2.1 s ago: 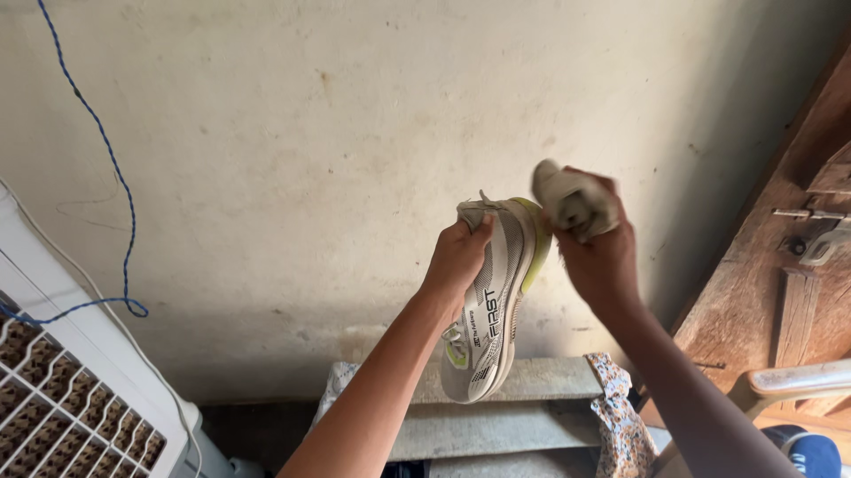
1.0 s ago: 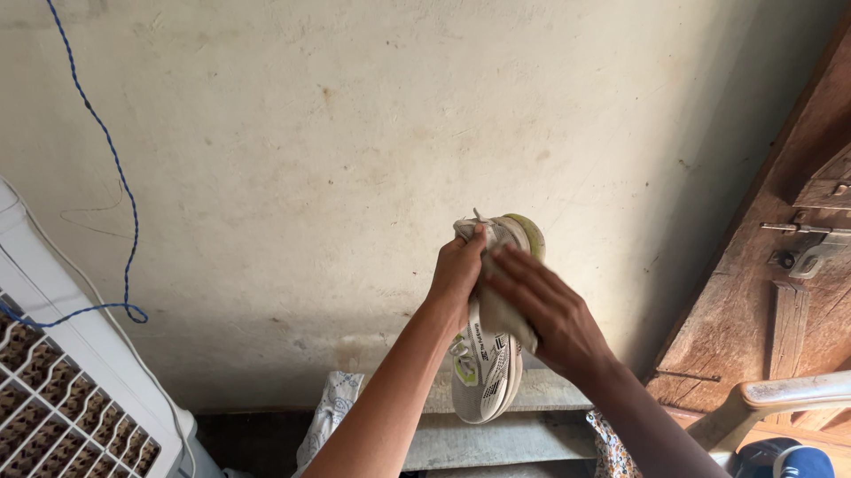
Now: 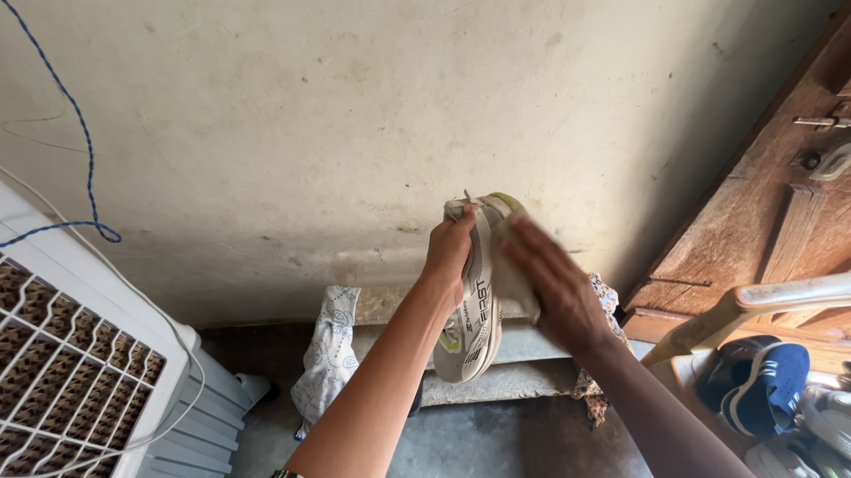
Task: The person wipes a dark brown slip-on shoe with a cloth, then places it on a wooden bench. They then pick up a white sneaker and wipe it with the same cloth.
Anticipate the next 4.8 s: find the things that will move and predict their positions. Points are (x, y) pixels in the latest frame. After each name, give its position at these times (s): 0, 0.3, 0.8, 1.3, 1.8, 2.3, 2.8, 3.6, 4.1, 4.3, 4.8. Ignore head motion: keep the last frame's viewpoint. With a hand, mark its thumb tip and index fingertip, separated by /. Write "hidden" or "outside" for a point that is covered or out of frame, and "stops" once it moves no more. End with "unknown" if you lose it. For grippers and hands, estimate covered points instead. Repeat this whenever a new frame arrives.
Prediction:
beige wiping cloth: (515, 266) (495, 304) (515, 296) (515, 286) (500, 296) (487, 294) (487, 280) (501, 329) (516, 330) (527, 313) (528, 306)
left hand: (471, 207)/(488, 215) (465, 219)/(482, 227) (467, 227)/(484, 233) (464, 236)/(481, 242) (447, 244)/(466, 246) (433, 267)/(456, 262) (431, 271)/(453, 265) (414, 270)/(436, 264) (448, 248)/(469, 255) (505, 282)/(481, 271) (505, 308)/(476, 294)
right hand: (505, 292)/(505, 239) (501, 314)/(476, 280) (520, 316)/(505, 271) (521, 308)/(508, 258) (508, 314)/(492, 273) (496, 318)/(487, 274) (489, 295)/(488, 254) (497, 351)/(493, 306) (499, 350)/(514, 307) (510, 331)/(523, 287) (522, 329)/(522, 286)

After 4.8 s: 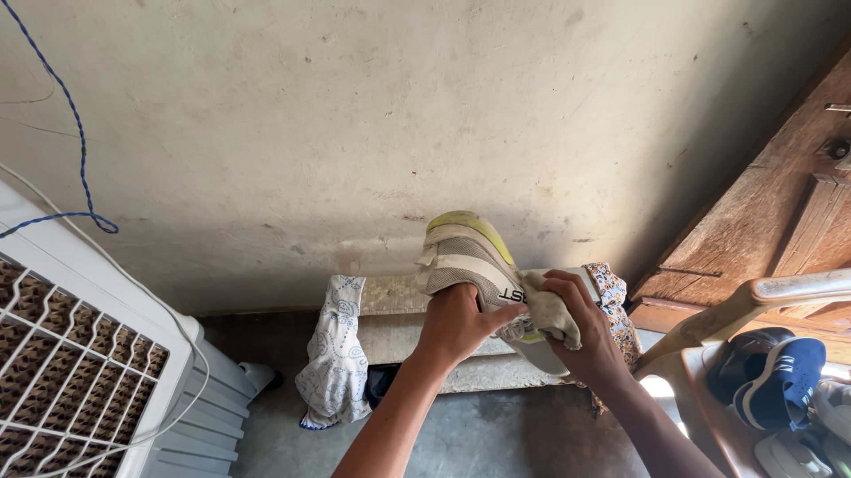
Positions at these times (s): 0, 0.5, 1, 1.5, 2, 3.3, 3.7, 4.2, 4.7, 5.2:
white sneaker with lime accents: (497, 289) (482, 299) (473, 297) (469, 298) (459, 288) (462, 289) (464, 293) (463, 295) stops
beige wiping cloth: (549, 309) (544, 297) (533, 300) (535, 292) (537, 288) (552, 277) (554, 280) (541, 279) (539, 283) (532, 288)
left hand: (524, 311)/(491, 294) (505, 304)/(484, 333) (491, 304)/(478, 328) (480, 297)/(479, 314) (470, 285)/(461, 315) (456, 277)/(457, 296) (449, 271)/(451, 288) (445, 264)/(439, 295) (456, 269)/(447, 298) (457, 274)/(453, 299)
right hand: (541, 333)/(543, 288) (527, 323)/(533, 273) (534, 301)/(506, 279) (538, 293)/(516, 271) (541, 299)/(514, 261) (550, 287)/(534, 252) (548, 310)/(535, 263) (542, 310)/(525, 263) (539, 311)/(523, 258) (534, 309)/(521, 266)

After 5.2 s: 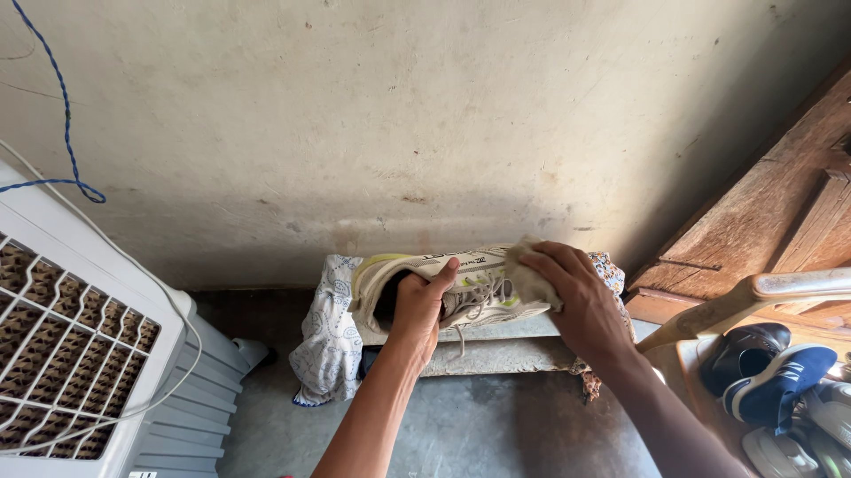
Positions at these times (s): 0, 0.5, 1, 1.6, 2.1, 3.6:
white sneaker with lime accents: (460, 288) (460, 289) (461, 293) (463, 286) (468, 291) (486, 281)
beige wiping cloth: (532, 276) (521, 283) (521, 280) (557, 279) (573, 286) (479, 297)
left hand: (455, 260)/(451, 285) (440, 259)/(447, 276) (436, 259)/(448, 278) (426, 255)/(448, 264) (424, 259)/(442, 279) (444, 263)/(478, 269)
right hand: (533, 298)/(522, 253) (523, 312)/(504, 273) (525, 324)/(509, 274) (547, 306)/(542, 270) (570, 311)/(561, 272) (486, 323)/(467, 277)

